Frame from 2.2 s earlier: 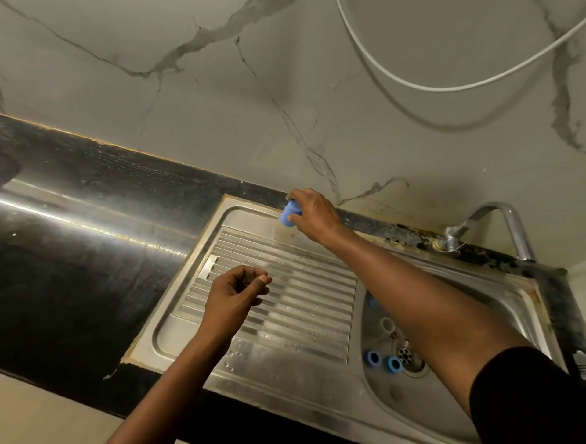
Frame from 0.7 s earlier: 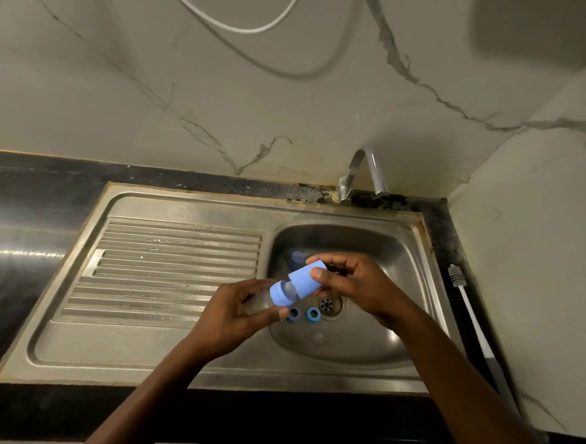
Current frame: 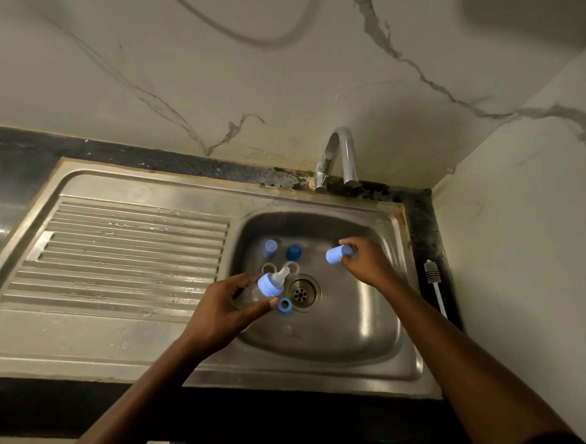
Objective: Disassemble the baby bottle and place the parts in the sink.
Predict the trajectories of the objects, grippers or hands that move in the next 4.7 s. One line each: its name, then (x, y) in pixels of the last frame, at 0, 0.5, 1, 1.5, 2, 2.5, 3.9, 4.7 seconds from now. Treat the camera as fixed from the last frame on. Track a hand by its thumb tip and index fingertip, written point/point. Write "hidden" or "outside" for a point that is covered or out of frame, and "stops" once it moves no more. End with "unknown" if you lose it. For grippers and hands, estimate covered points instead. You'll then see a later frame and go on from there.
clear baby bottle body: (251, 295) (264, 298) (259, 293) (262, 303) (260, 317) (262, 321) (291, 304) (333, 281)
light blue screw ring: (269, 286) (279, 288) (276, 284) (283, 299) (282, 313) (284, 315) (327, 305) (387, 315)
clear silicone nipple: (281, 275) (289, 278) (288, 275) (299, 289) (300, 303) (303, 312) (346, 304) (404, 318)
left hand: (277, 300)/(270, 284) (286, 302)/(280, 285) (284, 299)/(277, 278) (291, 317)/(283, 286) (285, 341)/(269, 310) (287, 349)/(278, 321) (303, 329)/(300, 293) (342, 292)/(336, 276)
right hand: (343, 259)/(341, 245) (336, 262)/(333, 257) (329, 256)/(330, 243) (270, 292)/(283, 297) (271, 310)/(276, 309) (285, 327)/(279, 310) (329, 324)/(321, 290) (385, 328)/(382, 299)

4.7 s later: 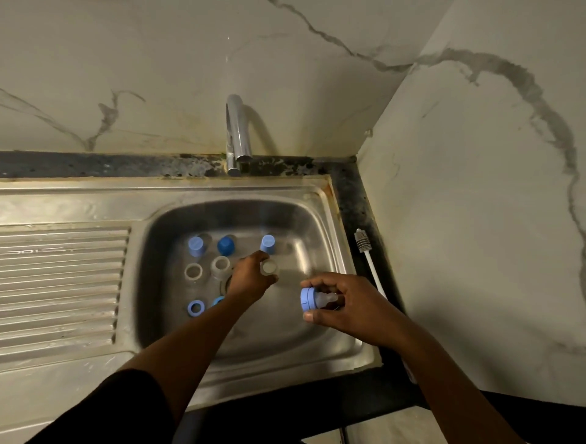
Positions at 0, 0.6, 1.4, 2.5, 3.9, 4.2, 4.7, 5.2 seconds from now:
light blue screw ring: (309, 299) (313, 291) (242, 275) (240, 279) (270, 301) stops
clear silicone nipple: (326, 298) (330, 291) (260, 272) (222, 279) (201, 314) (206, 309) (226, 306) (234, 306)
left hand: (277, 279)/(269, 263) (283, 275)/(274, 257) (222, 275)/(236, 268) (212, 278)/(225, 270) (195, 308)/(201, 319) (202, 303)/(205, 312) (223, 300)/(224, 313) (213, 304)/(216, 304)
right hand: (307, 314)/(303, 282) (312, 306)/(309, 275) (243, 289)/(259, 266) (243, 292)/(241, 280) (282, 305)/(276, 306) (262, 298)/(263, 289) (232, 323)/(237, 305) (244, 310)/(245, 304)

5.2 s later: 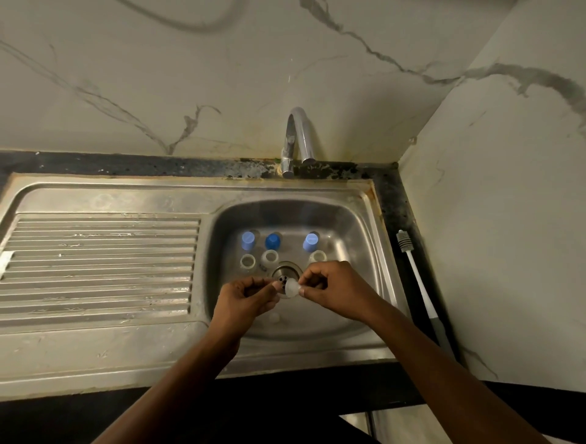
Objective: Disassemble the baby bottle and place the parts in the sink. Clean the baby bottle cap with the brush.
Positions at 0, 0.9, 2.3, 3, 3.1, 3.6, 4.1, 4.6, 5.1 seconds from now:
clear silicone nipple: (292, 288) (318, 321) hidden (320, 320) stops
light blue bottle cap: (248, 241) (248, 241) (252, 235) (283, 222) (298, 226) (359, 281) (329, 270) (190, 234) (143, 231)
white and grey bottle brush: (428, 302) (428, 302) (428, 302) (428, 302) (428, 302) (431, 303) (418, 292) (284, 279) (229, 273)
left hand: (278, 283)/(278, 284) (251, 289)/(251, 290) (252, 237)/(250, 235) (284, 218)/(283, 218) (297, 223)/(296, 218) (351, 272)/(348, 266) (312, 259)/(317, 255) (169, 219)/(189, 225) (123, 218)/(146, 224)
right hand: (301, 291)/(302, 287) (327, 316)/(322, 310) (287, 270)/(291, 267) (338, 269)/(340, 268) (355, 274)/(358, 268) (424, 315)/(438, 300) (421, 306)/(422, 297) (306, 305)/(303, 290) (261, 290)/(249, 280)

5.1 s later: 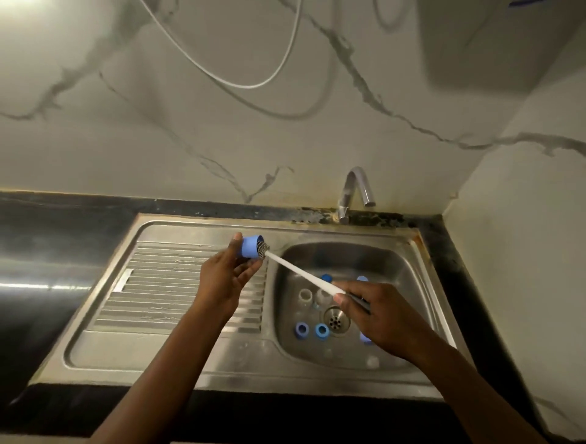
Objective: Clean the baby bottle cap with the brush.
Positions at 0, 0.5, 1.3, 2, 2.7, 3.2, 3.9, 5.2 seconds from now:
light blue bottle cap: (252, 247) (262, 253) (266, 225) (268, 234) (269, 238) (264, 231) (273, 226) (275, 214)
white and grey bottle brush: (316, 280) (334, 269) (331, 264) (335, 272) (340, 264) (341, 267) (344, 252) (343, 247)
left hand: (240, 237)/(249, 244) (256, 233)/(257, 249) (257, 207)/(262, 218) (257, 216)/(262, 229) (260, 221)/(263, 231) (254, 215)/(259, 228) (263, 211)/(265, 220) (264, 200)/(270, 206)
right hand: (340, 296)/(329, 288) (378, 284)/(357, 259) (352, 276)/(339, 280) (353, 286)/(341, 269) (357, 272)/(344, 258) (360, 280)/(344, 267) (360, 262)/(348, 238) (360, 260)/(347, 240)

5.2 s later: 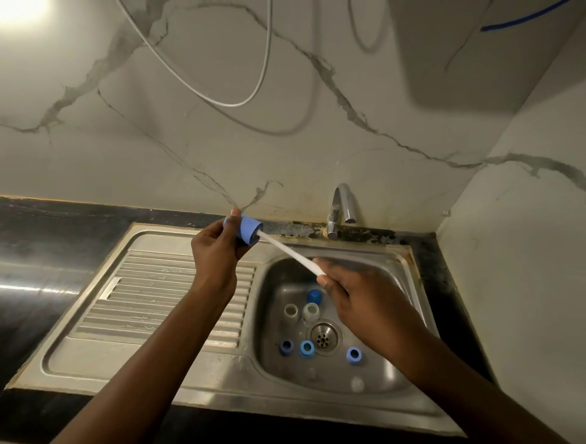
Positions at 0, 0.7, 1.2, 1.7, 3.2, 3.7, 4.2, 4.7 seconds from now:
light blue bottle cap: (247, 229) (241, 238) (237, 238) (248, 238) (240, 239) (225, 232) (227, 226) (245, 234)
white and grey bottle brush: (309, 265) (308, 273) (296, 267) (297, 258) (301, 271) (301, 273) (302, 272) (305, 257)
left hand: (235, 214)/(244, 220) (229, 224)/(243, 228) (227, 226)/(241, 229) (236, 226)/(247, 232) (231, 231)/(243, 233) (214, 227)/(226, 231) (215, 222)/(229, 223) (237, 222)/(247, 230)
right hand: (324, 278)/(315, 258) (330, 292)/(317, 270) (311, 281)/(301, 266) (309, 274)/(303, 260) (312, 285)/(305, 262) (317, 288)/(309, 266) (316, 289)/(309, 264) (317, 272)/(314, 243)

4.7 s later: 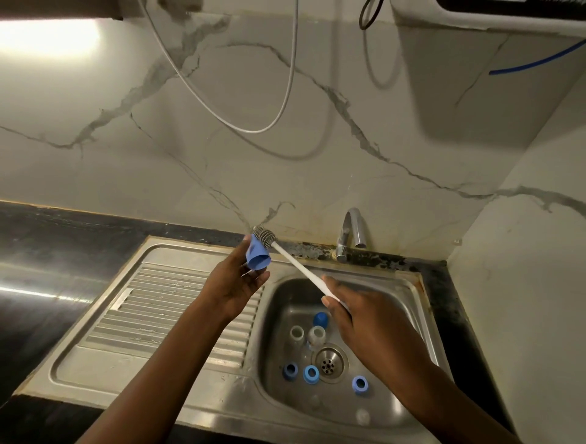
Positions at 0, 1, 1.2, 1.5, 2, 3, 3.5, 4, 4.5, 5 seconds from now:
light blue bottle cap: (257, 254) (249, 248) (267, 253) (254, 252) (261, 245) (253, 247) (260, 259) (258, 262) (247, 260) (239, 259)
white and grey bottle brush: (316, 280) (319, 295) (319, 279) (317, 281) (313, 272) (313, 279) (321, 284) (319, 289) (319, 295) (313, 296)
left hand: (251, 241)/(260, 250) (244, 239)/(253, 243) (261, 247)/(271, 251) (254, 245)/(260, 248) (253, 242)/(264, 245) (247, 241)/(255, 245) (250, 250)/(260, 252) (248, 255)/(259, 257) (240, 254)/(250, 260) (231, 251)/(239, 256)
right hand: (327, 295)/(325, 267) (336, 318)/(328, 284) (333, 301)/(330, 272) (327, 295)/(324, 268) (322, 289)/(321, 263) (324, 299)/(321, 269) (331, 302)/(327, 277) (333, 305)/(328, 276) (334, 311)/(329, 280) (326, 310)/(319, 277)

